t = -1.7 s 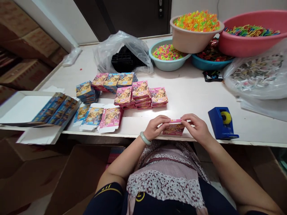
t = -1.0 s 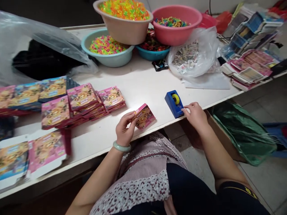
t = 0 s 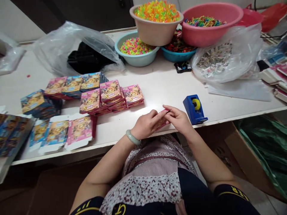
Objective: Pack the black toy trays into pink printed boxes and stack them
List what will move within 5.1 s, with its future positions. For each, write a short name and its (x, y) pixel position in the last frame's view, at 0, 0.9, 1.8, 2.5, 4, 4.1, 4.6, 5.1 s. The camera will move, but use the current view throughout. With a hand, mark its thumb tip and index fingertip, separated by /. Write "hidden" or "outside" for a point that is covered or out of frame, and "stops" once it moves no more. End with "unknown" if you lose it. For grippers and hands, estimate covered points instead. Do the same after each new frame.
pink printed box: (162, 119) (138, 121) (135, 125) (131, 124) (133, 120) (134, 121) (148, 121) (153, 125)
black toy tray: (183, 67) (179, 65) (161, 100) (159, 108) (151, 123) (151, 123) (150, 123) (147, 117)
left hand: (159, 121)/(167, 111) (126, 125)/(132, 119) (133, 132)/(139, 125) (144, 132)/(141, 127) (146, 122)/(144, 125) (147, 122)/(145, 125) (150, 120)/(148, 122) (147, 125)/(140, 115)
right hand: (163, 114)/(161, 105) (184, 70)/(180, 68) (163, 106)/(160, 104) (161, 117)/(157, 110) (156, 128)/(154, 125) (158, 128)/(157, 127) (157, 126)/(156, 119) (160, 121)/(156, 115)

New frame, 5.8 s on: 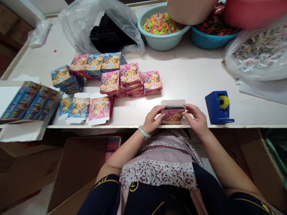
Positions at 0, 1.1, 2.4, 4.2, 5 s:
pink printed box: (172, 115) (172, 116) (174, 110) (148, 73) (148, 73)
blue tape dispenser: (218, 107) (218, 107) (218, 107) (218, 107) (263, 93)
left hand: (164, 115)/(166, 107) (165, 118)/(169, 115) (170, 113)/(174, 106) (145, 102)/(141, 96) (156, 113)/(156, 107)
right hand: (184, 112)/(182, 105) (182, 117)/(179, 115) (188, 119)/(186, 114) (156, 78)/(162, 69) (245, 105)/(276, 95)

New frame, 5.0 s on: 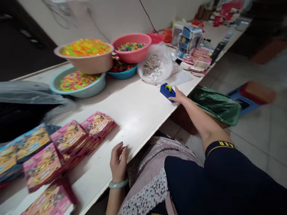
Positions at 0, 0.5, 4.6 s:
blue tape dispenser: (168, 92) (184, 91) (184, 91)
beige basin of colorful plastic rings: (85, 56) hidden (58, 22)
left hand: (125, 150)/(123, 145) (155, 143)/(151, 135) (72, 69)/(67, 68)
right hand: (170, 99)/(175, 87) (256, 200)/(265, 201) (143, 90)/(142, 95)

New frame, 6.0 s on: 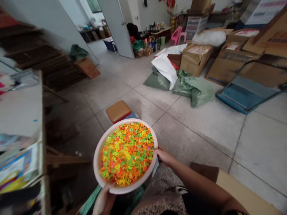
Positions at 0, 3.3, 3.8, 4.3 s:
beige basin of colorful plastic rings: (126, 155) hidden hidden (170, 40)
white woven sack: (167, 64) (167, 35) (170, 41) (167, 24)
left hand: (117, 180)/(116, 168) (170, 38)/(172, 39) (180, 43)/(181, 44) (168, 30)/(167, 31)

